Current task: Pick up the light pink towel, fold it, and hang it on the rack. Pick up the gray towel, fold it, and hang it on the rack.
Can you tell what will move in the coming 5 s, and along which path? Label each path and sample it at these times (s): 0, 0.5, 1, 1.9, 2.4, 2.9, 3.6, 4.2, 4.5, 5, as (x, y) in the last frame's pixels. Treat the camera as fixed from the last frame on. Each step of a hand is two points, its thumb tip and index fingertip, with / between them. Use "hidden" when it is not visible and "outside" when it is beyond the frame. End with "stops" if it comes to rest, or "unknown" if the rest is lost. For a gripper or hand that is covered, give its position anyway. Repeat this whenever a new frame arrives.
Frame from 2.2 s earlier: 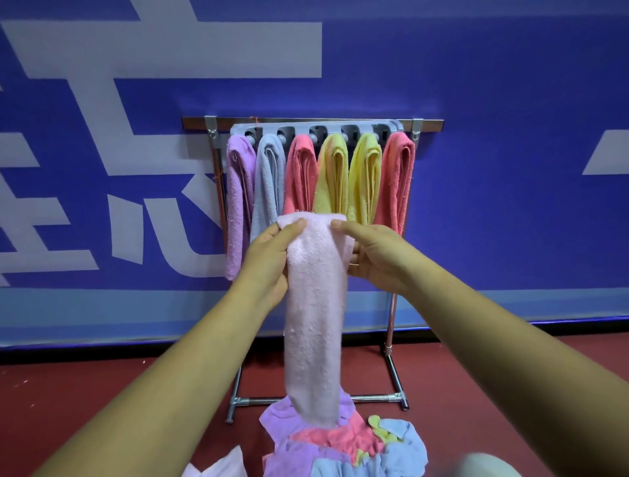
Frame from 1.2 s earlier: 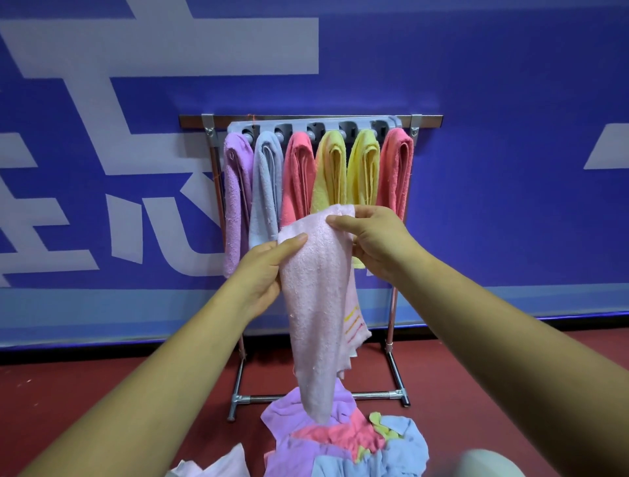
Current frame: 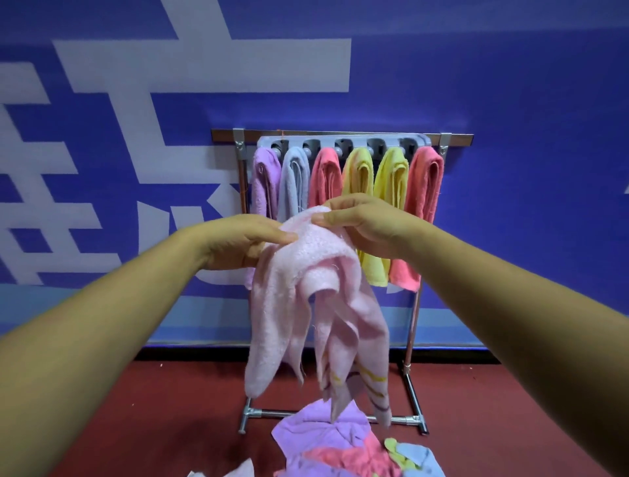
light pink striped towel: (313, 285) (258, 226) (269, 197) (268, 210) (267, 215) (289, 259) stops
blue-gray towel: (421, 460) (421, 460) (421, 460) (421, 460) (421, 460) (421, 460) (421, 460) outside outside (364, 423)
left hand: (299, 245)/(305, 254) (257, 183)/(265, 190) (249, 145)/(253, 150) (256, 159)/(261, 148) (252, 187)/(253, 182) (260, 283)/(256, 283) (319, 408)/(316, 411) outside outside (334, 376)/(334, 374)
right hand: (315, 224)/(318, 228) (279, 191)/(287, 198) (263, 141)/(274, 138) (262, 183)/(268, 164) (272, 204)/(273, 185) (309, 285)/(316, 278) (362, 408)/(367, 402) outside outside (355, 398)/(360, 401)

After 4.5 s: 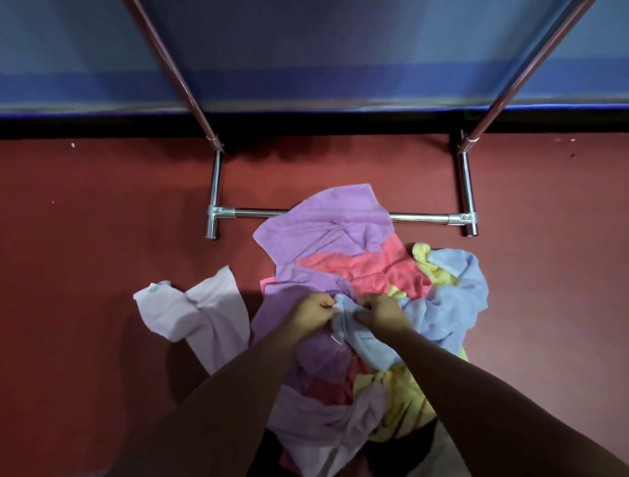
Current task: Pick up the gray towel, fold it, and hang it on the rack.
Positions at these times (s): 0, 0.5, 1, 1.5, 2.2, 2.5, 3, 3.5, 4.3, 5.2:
blue-gray towel: (428, 315) outside hidden hidden hidden hidden hidden hidden hidden hidden
left hand: (341, 306)/(338, 310) (350, 197)/(351, 196) unknown
right hand: (356, 318)/(368, 320) (398, 241)/(410, 249) (496, 311)/(501, 338) (401, 336)/(420, 347) unknown

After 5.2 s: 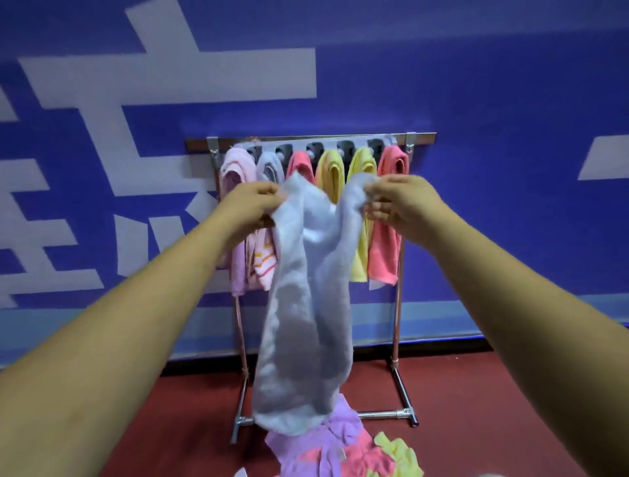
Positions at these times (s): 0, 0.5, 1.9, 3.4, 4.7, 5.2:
blue-gray towel: (308, 305) (322, 344) (321, 318) (324, 337) (324, 346) (335, 307)
left hand: (284, 195)/(287, 196) (288, 236)/(304, 221) (282, 191)/(274, 196) (294, 229)/(308, 231) (334, 204)/(328, 210) (326, 183)/(323, 185)
right hand: (367, 188)/(368, 187) (375, 218)/(372, 222) (374, 182)/(372, 187) (373, 203)/(374, 202) (335, 213)/(334, 214) (357, 185)/(346, 188)

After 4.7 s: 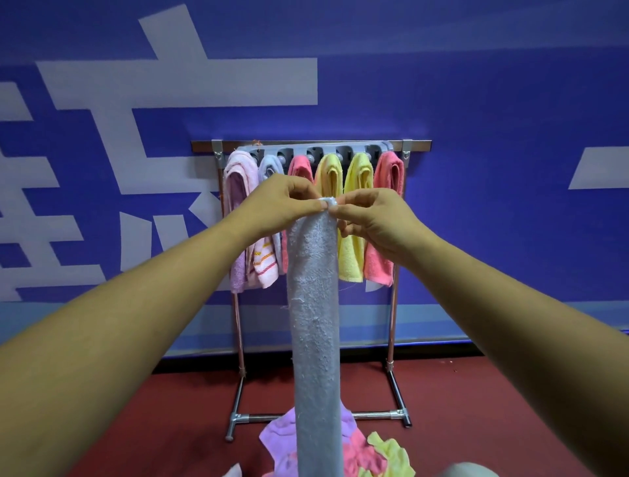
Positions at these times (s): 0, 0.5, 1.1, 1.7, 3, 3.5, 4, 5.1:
blue-gray towel: (316, 334) (328, 299) (328, 320) (324, 324) (322, 308) (325, 308) (342, 320) (327, 313)
left hand: (329, 203)/(324, 209) (322, 184)/(319, 186) (328, 208)/(328, 206) (306, 203)/(321, 222) (311, 225)/(312, 215) (313, 233)/(316, 207) (320, 248)/(328, 253) (320, 251)/(322, 244)
right hand: (330, 212)/(329, 213) (351, 187)/(341, 190) (346, 195)/(343, 197) (333, 224)/(329, 227) (335, 252)/(330, 252) (336, 249)/(325, 249) (340, 228)/(341, 231) (337, 244)/(341, 232)

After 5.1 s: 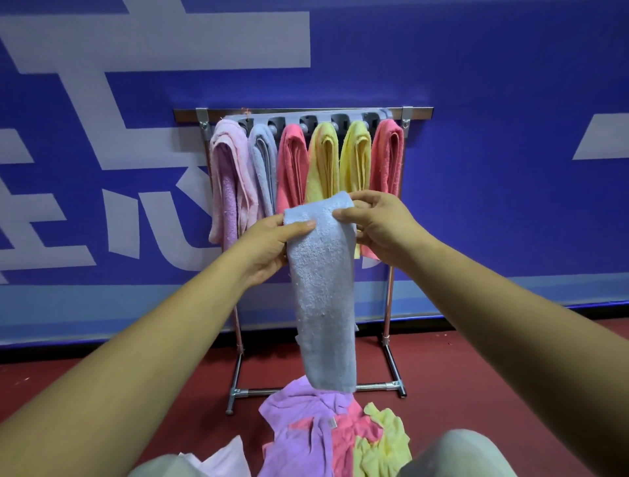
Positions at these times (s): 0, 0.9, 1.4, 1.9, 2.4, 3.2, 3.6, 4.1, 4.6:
blue-gray towel: (323, 290) (308, 277) (315, 243) (269, 190) (263, 169) (259, 180) (260, 182) (261, 185) (261, 187)
left hand: (315, 226)/(318, 218) (311, 208)/(326, 207) (295, 192)/(303, 197) (265, 143)/(271, 138) (246, 114)/(248, 111) (245, 135)/(251, 125) (251, 147)/(251, 133) (254, 167)/(253, 136) (266, 179)/(267, 165)
right hand: (334, 217)/(337, 205) (322, 202)/(313, 205) (319, 193)/(321, 197) (281, 139)/(288, 151) (265, 109)/(274, 113) (266, 136)/(269, 141) (277, 156)/(270, 151) (269, 164)/(270, 140) (275, 175)/(270, 153)

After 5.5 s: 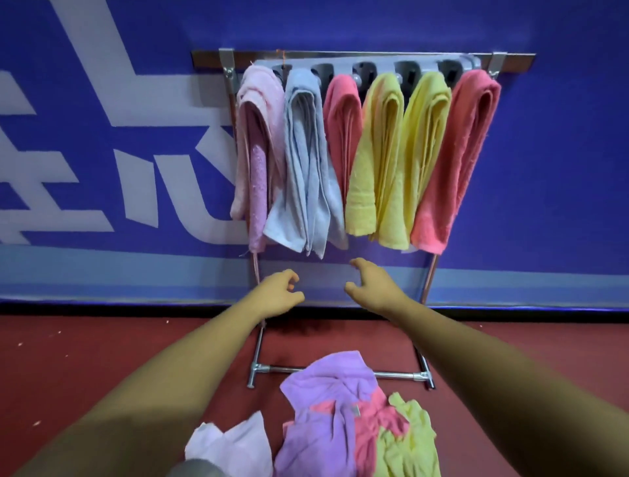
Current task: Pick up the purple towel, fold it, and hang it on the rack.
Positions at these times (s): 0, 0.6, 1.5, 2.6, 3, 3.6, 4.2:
purple towel with white tag: (316, 443) (316, 443) (326, 462) (345, 396) (341, 386) (352, 396) (349, 384)
left hand: (300, 297)/(296, 285) (330, 384)/(323, 384) (321, 430)/(319, 432) (337, 337)/(341, 326) (334, 313)/(339, 314) (348, 327)/(346, 328) (331, 303)/(328, 313)
right hand: (348, 286)/(354, 264) (364, 382)/(367, 369) (343, 430)/(346, 433) (352, 342)/(359, 339) (355, 338)/(361, 328) (359, 338)/(360, 341) (357, 346)/(361, 347)

